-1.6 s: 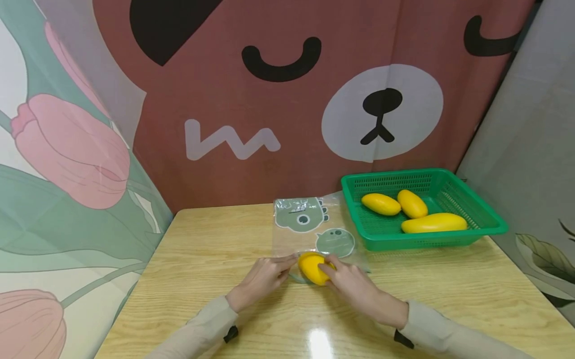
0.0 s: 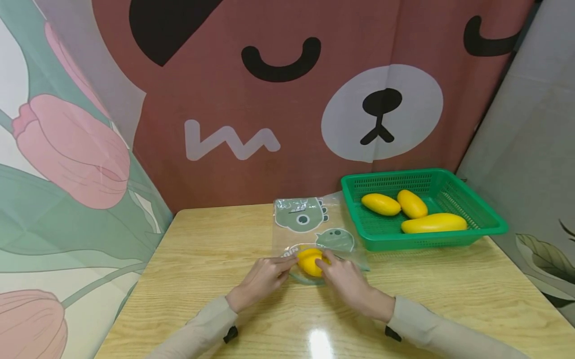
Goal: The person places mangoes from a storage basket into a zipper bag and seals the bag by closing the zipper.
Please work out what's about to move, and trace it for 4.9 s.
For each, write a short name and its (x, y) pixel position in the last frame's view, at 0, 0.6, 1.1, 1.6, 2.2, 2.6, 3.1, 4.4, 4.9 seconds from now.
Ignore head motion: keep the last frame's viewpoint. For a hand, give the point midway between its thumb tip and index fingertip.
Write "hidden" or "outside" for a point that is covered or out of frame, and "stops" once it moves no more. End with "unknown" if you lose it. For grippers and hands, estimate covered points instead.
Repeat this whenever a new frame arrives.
right hand: (322, 268) (325, 268) (324, 272) (329, 271) (333, 268) (334, 265) (340, 261) (357, 244) (364, 239)

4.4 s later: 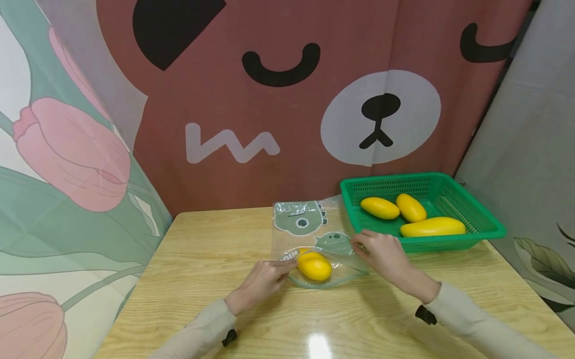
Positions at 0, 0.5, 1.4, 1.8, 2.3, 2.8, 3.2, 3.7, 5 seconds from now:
right hand: (356, 247) (363, 242) (372, 232) (375, 231) (380, 229) (386, 226) (390, 226) (396, 223) (408, 223)

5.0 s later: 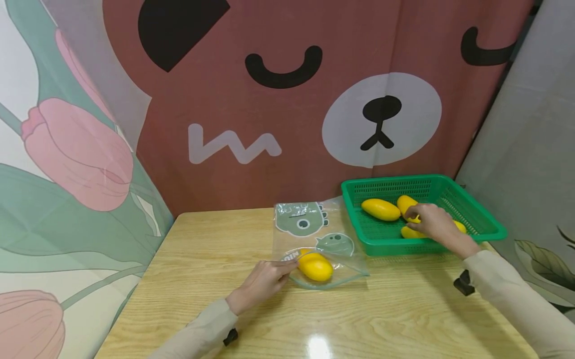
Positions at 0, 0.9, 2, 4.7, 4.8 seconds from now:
right hand: (408, 224) (421, 223) (435, 226) unknown

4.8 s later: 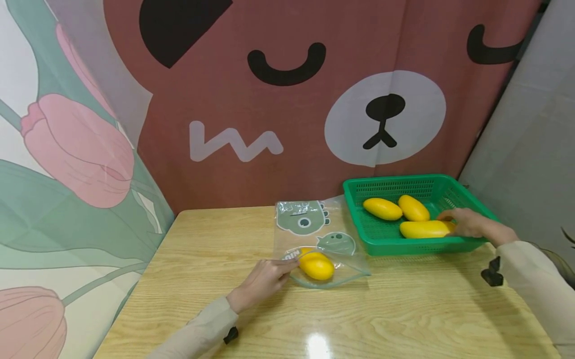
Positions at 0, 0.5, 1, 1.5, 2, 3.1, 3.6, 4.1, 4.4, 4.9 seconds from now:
large long yellow mango: (430, 229) (427, 228) (425, 225) (422, 223) (420, 219) (415, 213) (412, 212) (409, 212) stops
right hand: (446, 229) (439, 228) (436, 224) (432, 221) (430, 217) (426, 211) (424, 211) (420, 211) stops

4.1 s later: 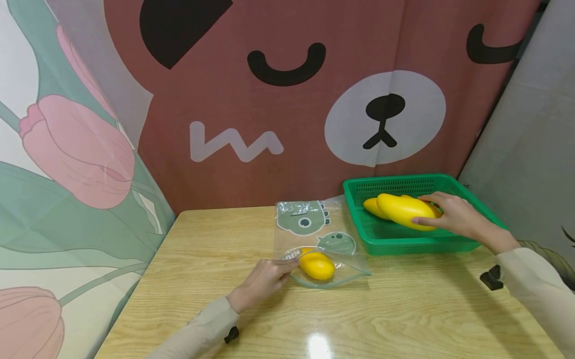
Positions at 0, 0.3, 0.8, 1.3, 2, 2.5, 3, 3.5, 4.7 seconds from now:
large long yellow mango: (409, 211) (407, 211) (404, 212) (402, 215) (397, 217) (393, 218) (390, 220) (386, 222) (380, 228)
right hand: (420, 211) (419, 211) (418, 212) (416, 214) (411, 216) (406, 218) (403, 221) (400, 222) (394, 228)

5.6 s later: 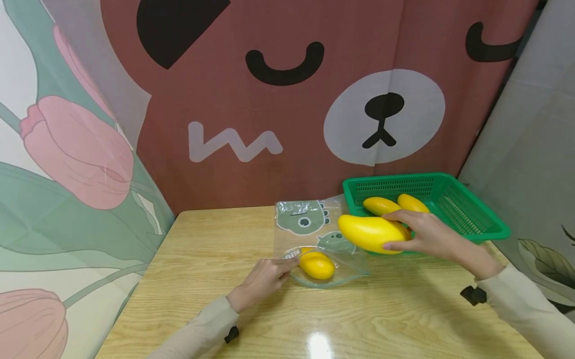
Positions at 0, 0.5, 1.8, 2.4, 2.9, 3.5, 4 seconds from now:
large long yellow mango: (373, 233) (369, 237) (359, 250) (354, 257) (347, 267) (344, 276) (344, 282)
right hand: (387, 234) (384, 237) (373, 250) (368, 257) (360, 266) (355, 275) (354, 281)

